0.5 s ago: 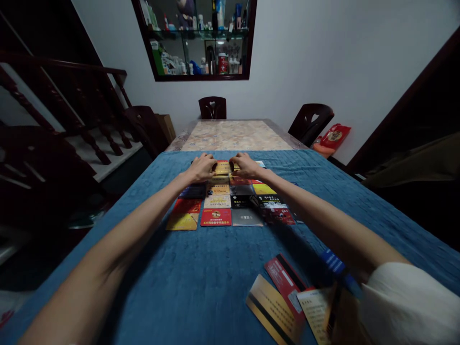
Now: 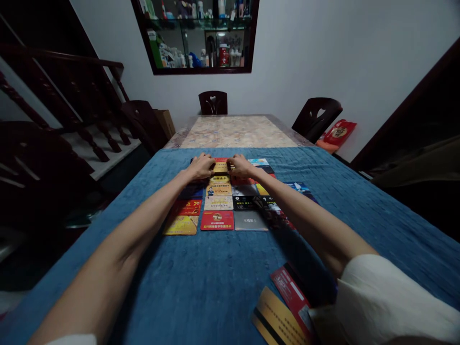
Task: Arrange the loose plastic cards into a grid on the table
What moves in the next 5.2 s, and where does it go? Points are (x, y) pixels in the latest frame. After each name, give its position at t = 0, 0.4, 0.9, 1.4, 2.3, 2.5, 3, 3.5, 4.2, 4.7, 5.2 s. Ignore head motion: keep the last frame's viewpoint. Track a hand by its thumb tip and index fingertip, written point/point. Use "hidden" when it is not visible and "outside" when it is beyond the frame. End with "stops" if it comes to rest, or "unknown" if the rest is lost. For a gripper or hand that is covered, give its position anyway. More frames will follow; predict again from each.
yellow card with black stripe and text: (361, 334) (361, 334) (361, 334) (361, 334) (361, 334) (361, 334) (367, 335) (317, 269) (296, 261) (293, 248) (286, 231)
left hand: (213, 173)/(215, 168) (212, 174)/(214, 170) (212, 173)/(213, 174) (213, 173)/(215, 172) (248, 213)/(257, 214) (275, 238)/(282, 238) outside (330, 312)/(328, 293) (304, 282)/(288, 271) (288, 252)/(282, 259) (278, 234)/(276, 244)
right hand: (229, 172)/(228, 167) (229, 173)/(228, 168) (230, 173)/(227, 171) (233, 172)/(229, 168) (264, 194)/(256, 191) (278, 203)/(270, 201) (295, 210)/(289, 209) (297, 214)/(289, 212) (308, 264)/(295, 251) (311, 267)/(297, 249) (304, 244)/(289, 239)

